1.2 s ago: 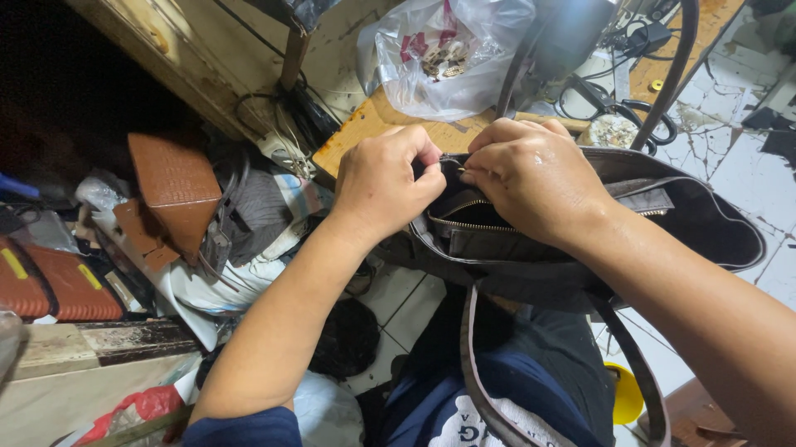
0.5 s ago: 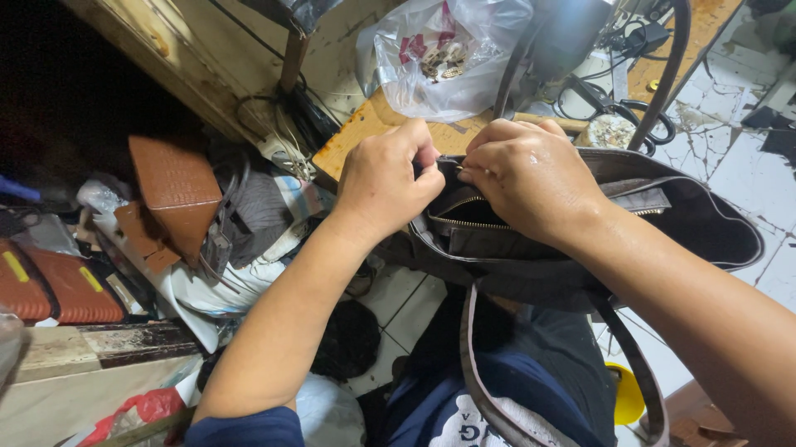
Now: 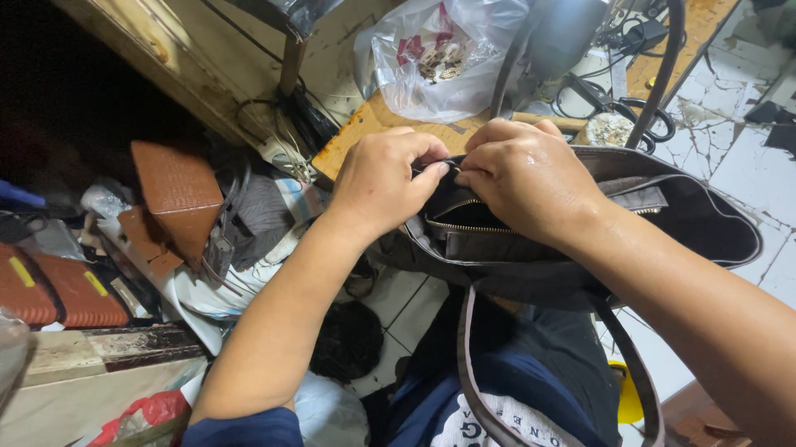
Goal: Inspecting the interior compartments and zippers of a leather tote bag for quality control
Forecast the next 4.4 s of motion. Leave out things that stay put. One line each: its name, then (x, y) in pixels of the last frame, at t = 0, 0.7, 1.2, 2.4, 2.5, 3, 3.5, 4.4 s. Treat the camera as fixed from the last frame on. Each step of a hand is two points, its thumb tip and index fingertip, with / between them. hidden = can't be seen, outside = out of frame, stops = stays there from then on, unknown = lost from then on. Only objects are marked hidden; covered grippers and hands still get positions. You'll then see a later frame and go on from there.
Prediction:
right hand: (459, 177)/(464, 176) (500, 176)/(503, 180) (476, 188)/(487, 168) (482, 177)/(483, 183) (482, 175)/(484, 183) (478, 175)/(486, 177) (483, 187)/(498, 175) (490, 178)/(498, 181)

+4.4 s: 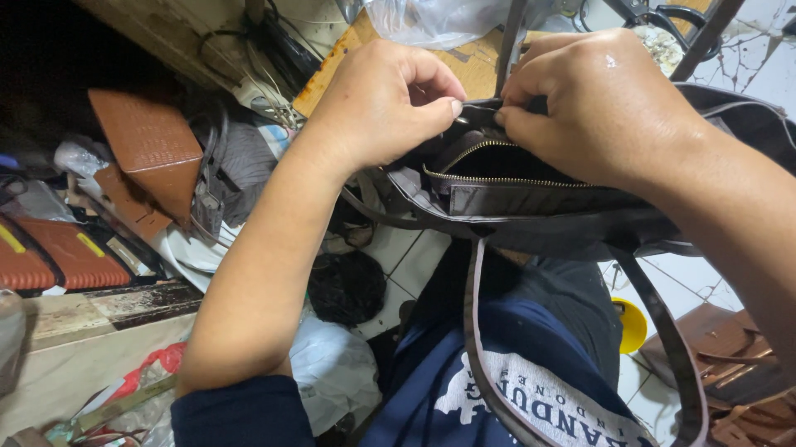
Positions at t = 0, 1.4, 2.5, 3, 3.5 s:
dark brown leather tote bag: (582, 189) (578, 189) (589, 181) (601, 175) (625, 168)
left hand: (451, 106)/(459, 109) (444, 105)/(457, 105) (493, 99)/(498, 95) (494, 97)/(495, 97) (434, 107)/(431, 73)
right hand: (504, 112)/(514, 115) (511, 112)/(516, 112) (606, 96)/(599, 91) (637, 89)/(625, 60) outside

